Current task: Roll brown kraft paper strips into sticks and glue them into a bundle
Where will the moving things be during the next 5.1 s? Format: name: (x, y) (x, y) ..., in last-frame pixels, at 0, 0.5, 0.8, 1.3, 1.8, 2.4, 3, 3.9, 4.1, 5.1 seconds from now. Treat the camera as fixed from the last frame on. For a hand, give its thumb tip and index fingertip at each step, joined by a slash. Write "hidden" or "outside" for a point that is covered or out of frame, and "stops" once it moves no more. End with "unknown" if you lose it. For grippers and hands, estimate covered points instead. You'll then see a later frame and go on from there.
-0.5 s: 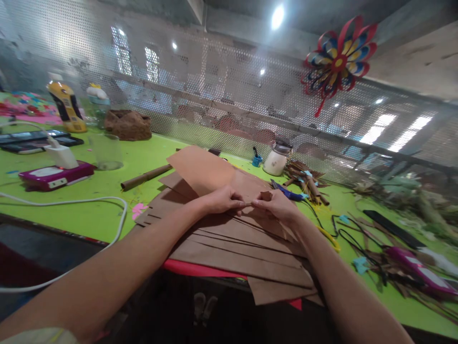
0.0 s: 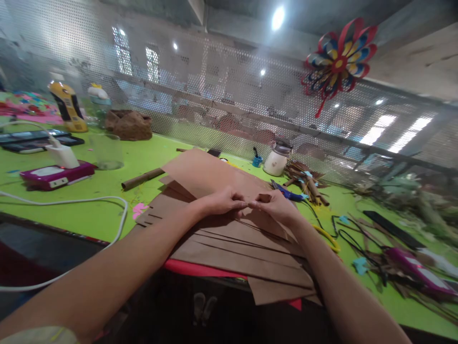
narrow rolled kraft paper strip: (248, 204) (249, 205) (249, 205) (251, 204) (254, 197) (251, 200) (247, 209) (244, 211) stops
bunch of folded kraft paper pieces: (264, 198) (268, 196) (269, 196) (274, 194) (273, 194) (269, 192) (257, 206) (253, 207) (257, 208) hidden
left hand: (251, 206)/(246, 214) (248, 209)/(240, 217) (248, 209)/(240, 216) (247, 207)/(240, 211) (247, 201)/(245, 206) (248, 200)/(248, 206) (244, 210)/(244, 212) (243, 212)/(240, 214) (238, 212)/(236, 214) (237, 214)/(238, 216)
right hand: (252, 205)/(252, 209) (255, 205)/(258, 209) (257, 204)/(260, 209) (265, 200)/(258, 192) (261, 200)/(254, 197) (256, 200)/(257, 201) (249, 214)/(248, 217) (248, 214)/(246, 215) (254, 217)/(252, 218) (255, 219)/(255, 217)

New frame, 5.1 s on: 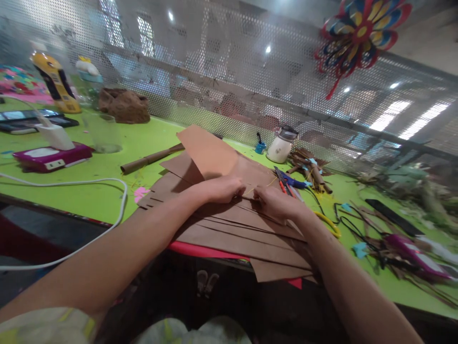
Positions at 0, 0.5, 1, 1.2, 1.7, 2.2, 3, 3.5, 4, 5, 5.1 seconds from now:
narrow rolled kraft paper strip: (248, 199) (249, 197) (247, 199) (247, 199) (245, 198) (250, 188) (255, 185) (251, 185) (252, 185) (251, 189) (249, 190)
thin pale yellow strip of tape backing: hidden (253, 190) (265, 185) (265, 187) (264, 186) hidden hidden hidden hidden hidden hidden
left hand: (239, 200)/(240, 201) (236, 198)/(239, 200) (241, 196)/(238, 199) (241, 198)/(239, 200) (236, 197)/(238, 200) (251, 185)/(240, 199) (253, 190)/(251, 195) (253, 189)/(252, 193) (254, 190)/(248, 196) (254, 188)/(248, 192) (254, 187)/(248, 191)
right hand: (257, 205)/(257, 203) (267, 197)/(262, 197) (256, 203)/(259, 206) (254, 206)/(257, 207) (254, 206)/(256, 207) (263, 189)/(260, 190) (264, 183)/(258, 177) (255, 184)/(258, 191) (260, 179)/(263, 185) (258, 177)/(259, 184) (253, 180)/(256, 186)

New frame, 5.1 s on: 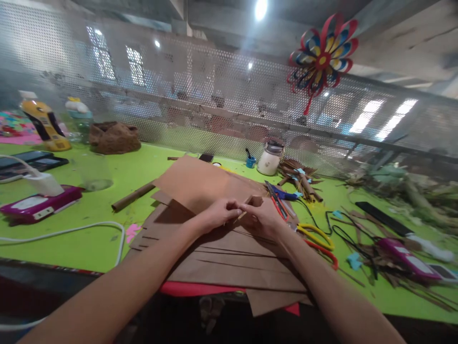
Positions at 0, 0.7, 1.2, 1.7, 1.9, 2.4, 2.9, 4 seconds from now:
narrow rolled kraft paper strip: (242, 215) (242, 220) (240, 209) (236, 199) (234, 196) (235, 194) (235, 196) (231, 194)
bunch of folded kraft paper pieces: (256, 201) (259, 200) (256, 199) (252, 199) (252, 203) (249, 210) (257, 197) (227, 214)
left hand: (246, 213)/(241, 215) (246, 214)/(243, 217) (242, 210)/(239, 208) (237, 201)/(242, 199) (236, 199)/(240, 197) (236, 200)/(241, 198) (235, 198)/(234, 199) (231, 195)/(228, 199)
right hand: (245, 206)/(248, 209) (246, 202)/(254, 211) (252, 197)/(248, 200) (244, 202)/(245, 214) (241, 206)/(242, 215) (241, 212)/(238, 216) (246, 206)/(243, 202) (250, 201)/(251, 212)

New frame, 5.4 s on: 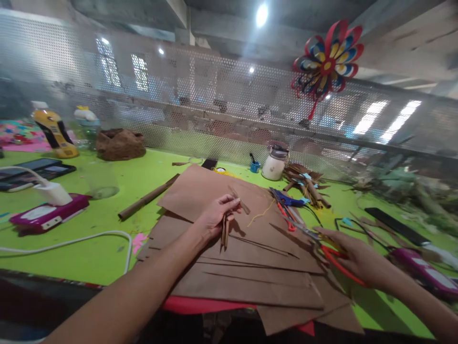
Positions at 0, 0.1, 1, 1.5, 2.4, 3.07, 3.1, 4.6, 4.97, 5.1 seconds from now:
large scissors with red and yellow handles: (322, 246) (328, 241) (285, 240) (285, 240) (281, 241) (280, 244) (280, 244) (276, 244) (274, 242) (272, 240)
right hand: (332, 252)/(317, 231) (335, 251)/(323, 230) (280, 250)/(277, 234) (279, 250)/(278, 233) (276, 252)/(274, 237) (273, 254)/(271, 238) (273, 254)/(271, 238) (270, 255)/(270, 239) (269, 252)/(268, 237) (266, 250)/(266, 236)

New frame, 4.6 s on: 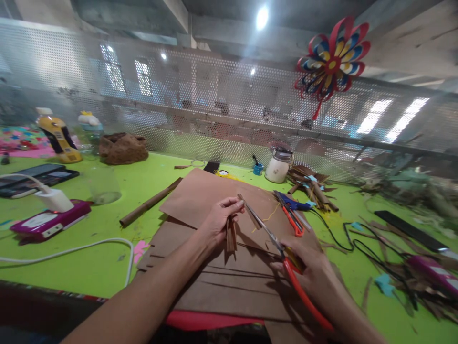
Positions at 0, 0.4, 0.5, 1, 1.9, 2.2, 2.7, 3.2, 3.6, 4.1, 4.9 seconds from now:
narrow rolled kraft paper strip: (247, 209) (247, 211) (247, 210) (246, 210) (247, 211) (249, 214) (251, 217) (252, 219) (255, 222) stops
large scissors with red and yellow handles: (283, 252) (281, 251) (278, 249) (273, 246) (270, 245) (270, 244) (276, 243) (295, 238) (277, 248) stops
right hand: (278, 265)/(277, 246) (277, 261)/(275, 245) (273, 259)/(273, 243) (270, 259)/(270, 246) (268, 257)/(268, 244) (266, 254)/(269, 241) (270, 249)/(273, 238) (290, 247)/(291, 233) (274, 257)/(273, 240) stops

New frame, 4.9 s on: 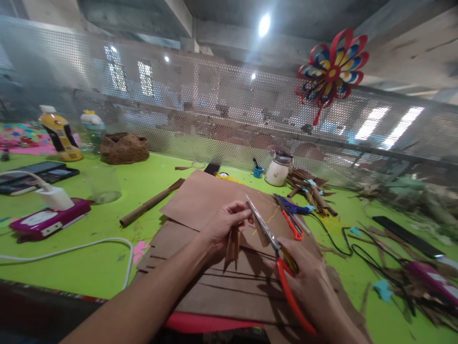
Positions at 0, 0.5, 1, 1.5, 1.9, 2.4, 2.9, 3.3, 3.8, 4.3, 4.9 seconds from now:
narrow rolled kraft paper strip: (258, 226) (255, 221) (240, 220) (231, 226) (230, 220) (238, 218) (236, 222) (232, 206) (258, 209) (253, 206) (254, 212)
bunch of folded kraft paper pieces: (232, 248) (230, 244) (228, 236) (227, 242) (227, 237) (228, 240) (227, 234) (229, 238) (244, 218) (231, 215) (229, 217)
large scissors with red and yellow handles: (278, 251) (290, 235) (290, 249) (330, 286) stops
left hand: (252, 211)/(250, 213) (250, 211)/(246, 213) (241, 214)/(237, 212) (240, 211)/(236, 213) (235, 207)/(231, 207) (243, 205)/(239, 208) (231, 198)/(235, 206) (229, 195)/(238, 197) (245, 207)/(251, 213) (246, 210)/(244, 206) (250, 213)/(249, 218)
right hand: (276, 262)/(273, 244) (289, 243)/(288, 231) (282, 241)/(277, 234) (238, 220)/(239, 232) (235, 222)/(242, 234) (237, 224)/(235, 234) (245, 214)/(239, 233) (232, 238)/(232, 245) (253, 224)/(252, 227) (258, 217)/(259, 223) (264, 215)/(265, 215)

